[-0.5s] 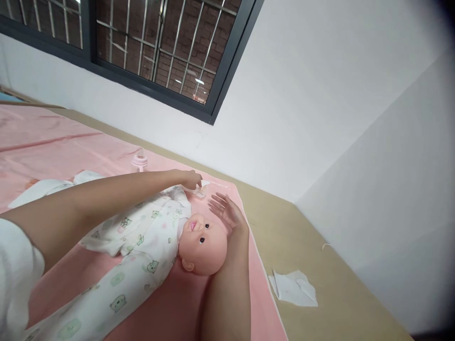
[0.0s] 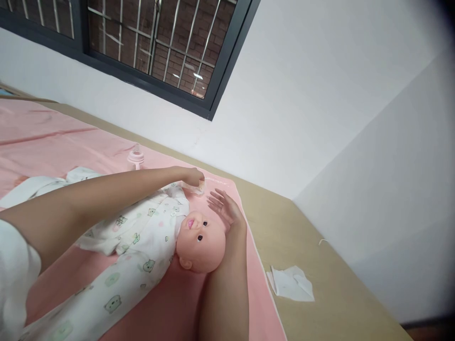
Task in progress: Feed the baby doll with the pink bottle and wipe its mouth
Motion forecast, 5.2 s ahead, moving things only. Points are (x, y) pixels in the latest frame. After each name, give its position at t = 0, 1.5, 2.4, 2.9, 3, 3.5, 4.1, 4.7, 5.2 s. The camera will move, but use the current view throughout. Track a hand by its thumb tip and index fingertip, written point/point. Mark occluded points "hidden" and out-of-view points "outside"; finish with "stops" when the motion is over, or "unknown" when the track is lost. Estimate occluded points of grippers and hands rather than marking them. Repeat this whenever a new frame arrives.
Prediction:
white tissue: hidden (172, 169) (166, 224) (167, 224) (167, 224) (173, 215) (176, 210) (173, 214) (170, 209)
right hand: (222, 191)/(216, 190) (199, 169)/(201, 157) (208, 197)/(203, 196) stops

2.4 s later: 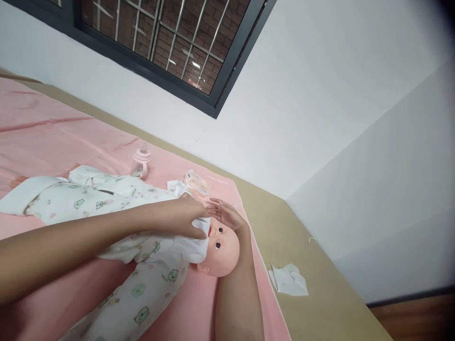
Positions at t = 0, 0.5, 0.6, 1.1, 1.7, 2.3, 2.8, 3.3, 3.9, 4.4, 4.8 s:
white tissue: (197, 241) (196, 239) (196, 239) (198, 228) (199, 221) (202, 228) (198, 223) (198, 233) (197, 232) (197, 229) (200, 226)
left hand: (202, 235)/(192, 231) (198, 228)/(195, 227) (197, 228)/(195, 227) (199, 215)/(199, 222) (192, 204)/(202, 217) (191, 213)/(199, 228) (190, 206)/(194, 222) (193, 222)/(194, 234) (196, 227)/(192, 229) (197, 219)/(192, 220) (194, 209)/(201, 218)

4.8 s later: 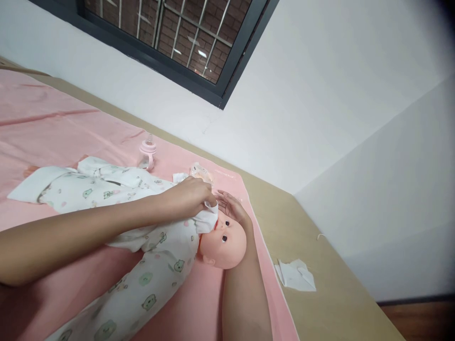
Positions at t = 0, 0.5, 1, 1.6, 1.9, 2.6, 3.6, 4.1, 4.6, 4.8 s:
white tissue: (206, 219) (208, 223) (208, 222) (199, 192) (197, 187) (215, 187) (211, 160) (205, 173) stops
left hand: (200, 202)/(207, 211) (196, 205)/(210, 217) (206, 207)/(212, 216) (200, 176)/(205, 185) (194, 172)/(206, 180) (180, 142)/(193, 138) (155, 117)/(161, 119) (139, 120)/(142, 119) (145, 155)/(152, 143) (146, 157)/(152, 148)
right hand: (223, 194)/(220, 191) (223, 193)/(219, 191) (223, 193)/(219, 191) (237, 181)/(234, 170) (208, 178)/(204, 161) (229, 174)/(227, 168) (221, 169)/(218, 159) (232, 179)/(229, 175) (239, 196)/(245, 192) (236, 201)/(245, 194)

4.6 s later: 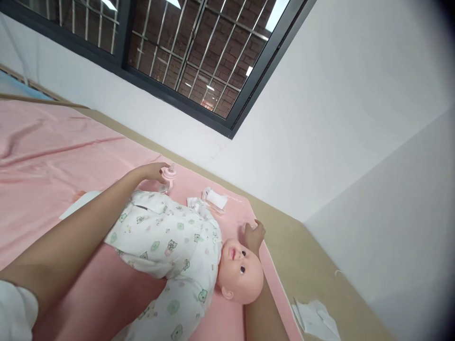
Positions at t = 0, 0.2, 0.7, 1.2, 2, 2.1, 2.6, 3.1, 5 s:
pink baby bottle with handles: (167, 178) (168, 178) (168, 178) (197, 183) (211, 206) (211, 206) (207, 203) (207, 200) (260, 224)
clear bottle cap: (251, 226) (250, 228) (254, 223) (260, 199) (236, 206) (234, 206) (233, 206) (233, 203) (268, 216)
left hand: (167, 182)/(172, 170) (167, 184)/(171, 174) (169, 186)/(169, 173) (192, 191)/(204, 174) (207, 212)/(225, 199) (206, 213)/(222, 199) (202, 212)/(215, 195) (203, 210)/(215, 193) unknown
right hand: (249, 224)/(254, 219) (246, 228)/(254, 222) (251, 217)/(257, 217) (259, 203)/(265, 190) (230, 210)/(234, 194) (228, 210)/(233, 195) (228, 213)/(232, 196) (226, 211)/(232, 192) (249, 229)/(257, 228)

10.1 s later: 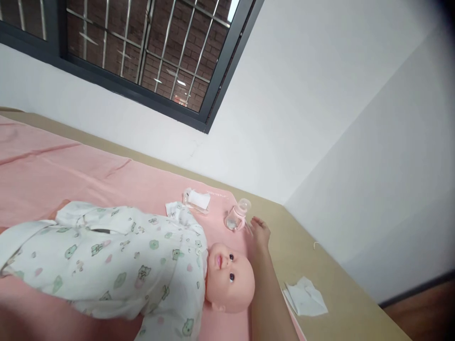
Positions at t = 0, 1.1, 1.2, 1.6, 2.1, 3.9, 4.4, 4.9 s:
pink baby bottle with handles: (237, 216) (191, 209) (184, 211) (178, 216) (177, 218) (144, 182) (146, 186) (148, 189)
clear bottle cap: (244, 206) (221, 198) (213, 201) (205, 204) (205, 206) (239, 224) stops
right hand: (253, 218)/(253, 218) (216, 210)/(223, 186) (206, 215)/(215, 189) (197, 217)/(201, 187) (198, 222)/(200, 190) (245, 216)/(252, 218) stops

